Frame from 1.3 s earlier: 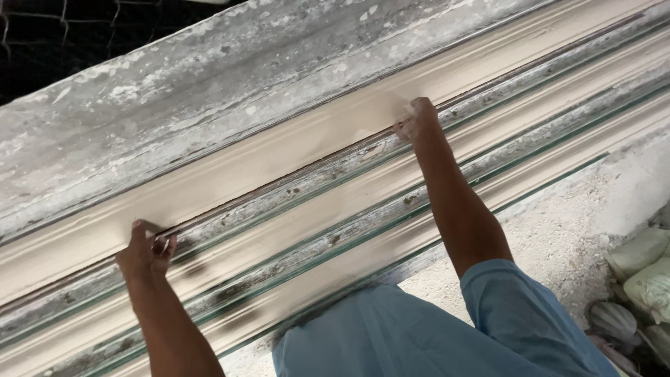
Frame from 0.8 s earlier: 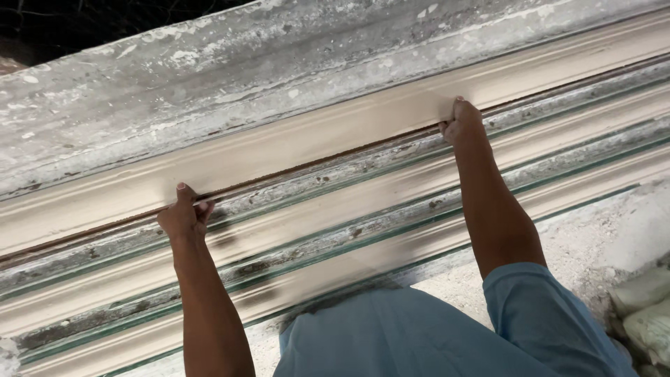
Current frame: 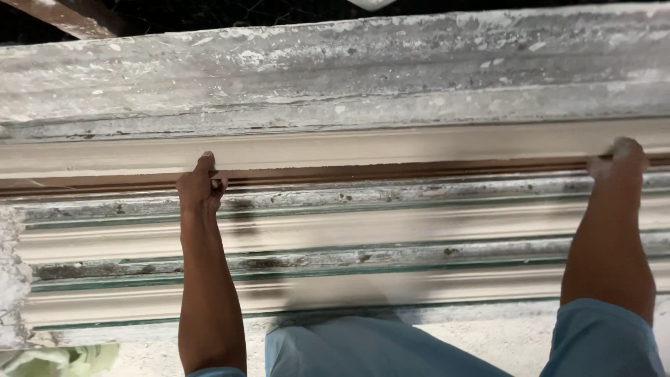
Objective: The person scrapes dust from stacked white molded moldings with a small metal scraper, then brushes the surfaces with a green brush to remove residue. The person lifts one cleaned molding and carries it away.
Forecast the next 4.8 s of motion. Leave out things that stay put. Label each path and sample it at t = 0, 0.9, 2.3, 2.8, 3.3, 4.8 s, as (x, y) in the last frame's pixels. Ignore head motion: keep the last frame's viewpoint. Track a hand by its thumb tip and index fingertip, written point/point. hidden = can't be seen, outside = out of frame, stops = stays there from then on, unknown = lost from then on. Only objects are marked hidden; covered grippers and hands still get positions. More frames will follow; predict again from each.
long white plaster molding: (419, 147) (410, 292) (313, 174) (400, 331) outside outside
left hand: (207, 152)/(212, 164) (143, 302)/(155, 312) unknown
right hand: (626, 128)/(613, 128) outside (368, 343)/(354, 345) outside/(404, 359) outside outside

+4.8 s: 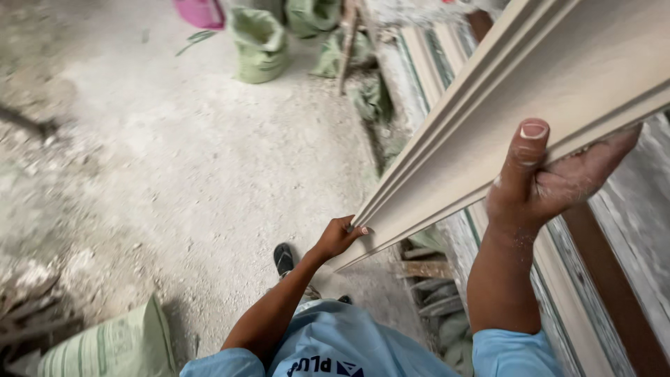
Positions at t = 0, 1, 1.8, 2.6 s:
long white plaster molding: (513, 110) outside outside outside
left hand: (368, 230)/(367, 228) (101, 206)/(103, 203) outside outside
right hand: (527, 133)/(630, 104) outside outside outside

